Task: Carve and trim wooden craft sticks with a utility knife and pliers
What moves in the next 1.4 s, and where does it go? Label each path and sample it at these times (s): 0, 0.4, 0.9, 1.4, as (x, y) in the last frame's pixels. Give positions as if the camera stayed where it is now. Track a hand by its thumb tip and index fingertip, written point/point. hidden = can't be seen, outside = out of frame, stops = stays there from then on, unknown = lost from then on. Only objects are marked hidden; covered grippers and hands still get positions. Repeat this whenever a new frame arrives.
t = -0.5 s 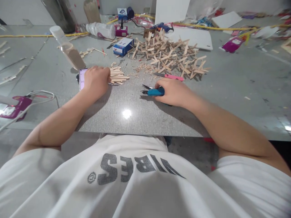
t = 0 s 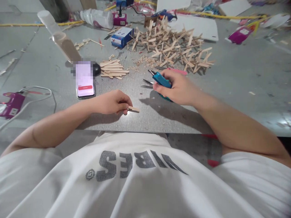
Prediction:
blue utility knife: (162, 82) (151, 94) (149, 93) (163, 98)
left hand: (127, 109)/(129, 114) (124, 108)/(128, 112) (131, 98)/(128, 108) (122, 107)/(122, 110)
right hand: (150, 89)/(157, 87) (142, 100)/(143, 87) (139, 99)/(143, 79) (145, 99)/(151, 87)

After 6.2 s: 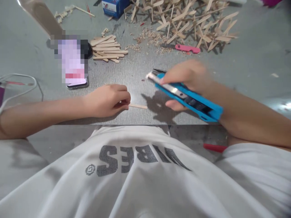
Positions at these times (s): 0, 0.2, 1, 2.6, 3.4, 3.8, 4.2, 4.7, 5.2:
blue utility knife: (186, 97) (179, 108) (170, 117) (172, 121) (169, 120) stops
wooden craft stick: (134, 106) (135, 109) (134, 110) (131, 113) stops
left hand: (126, 103)/(125, 106) (125, 103)/(125, 107) (127, 105)/(126, 108) (121, 108)/(121, 113) (125, 110)/(121, 114) stops
right hand: (163, 104)/(156, 87) (158, 110)/(143, 103) (145, 115)/(136, 113) (145, 119)/(137, 115) (144, 120)/(132, 116) (144, 120)/(133, 117) (143, 119)/(132, 116) (143, 118)/(131, 114) (142, 117)/(130, 114)

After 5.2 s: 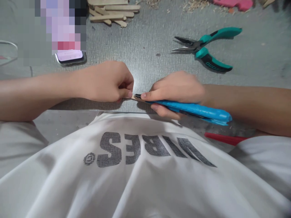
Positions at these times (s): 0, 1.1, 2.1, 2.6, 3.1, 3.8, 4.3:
blue utility knife: (186, 108) (186, 107) (190, 109) (180, 113) (172, 116) (171, 116) (173, 119)
left hand: (131, 95)/(123, 99) (127, 93)/(122, 96) (128, 95)/(121, 97) (125, 93)/(119, 96) (126, 97)/(122, 100) (127, 98)/(121, 100) (129, 95)/(121, 99)
right hand: (151, 104)/(137, 100) (154, 103)/(136, 100) (160, 108)/(140, 101) unknown

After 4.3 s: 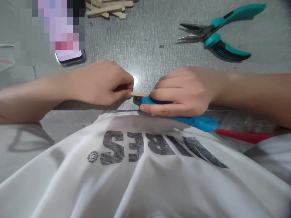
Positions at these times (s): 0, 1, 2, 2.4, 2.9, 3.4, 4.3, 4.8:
left hand: (131, 92)/(123, 97) (128, 94)/(119, 95) (123, 92)/(115, 96) (124, 93)/(116, 95) (127, 92)/(115, 95) (127, 93)/(114, 96) stops
right hand: (155, 111)/(138, 108) (167, 121)/(147, 107) (164, 113)/(145, 108) (163, 112)/(142, 105) (163, 114)/(146, 106) (159, 116)/(143, 110) (157, 113)/(138, 110) (159, 116)/(140, 110)

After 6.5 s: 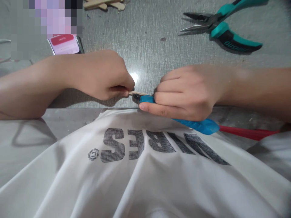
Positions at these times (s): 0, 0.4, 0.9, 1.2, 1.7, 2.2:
blue utility knife: (178, 116) (180, 117) (182, 116) (183, 115) (186, 113) (186, 111)
right hand: (158, 109)/(141, 106) (162, 111)/(143, 104) (167, 110)/(147, 108) (169, 111)/(151, 106) (166, 109)/(150, 104) (161, 108)/(145, 105)

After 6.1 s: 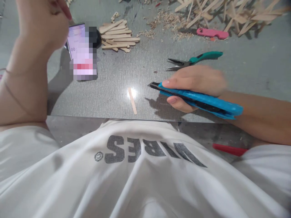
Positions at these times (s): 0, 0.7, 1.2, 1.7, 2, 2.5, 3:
blue utility knife: (196, 100) (192, 102) (189, 101) (189, 100) (187, 100) (187, 101) (187, 103)
right hand: (165, 98)/(158, 87) (162, 100)/(155, 91) (160, 101)/(153, 92) (159, 99)/(152, 92) stops

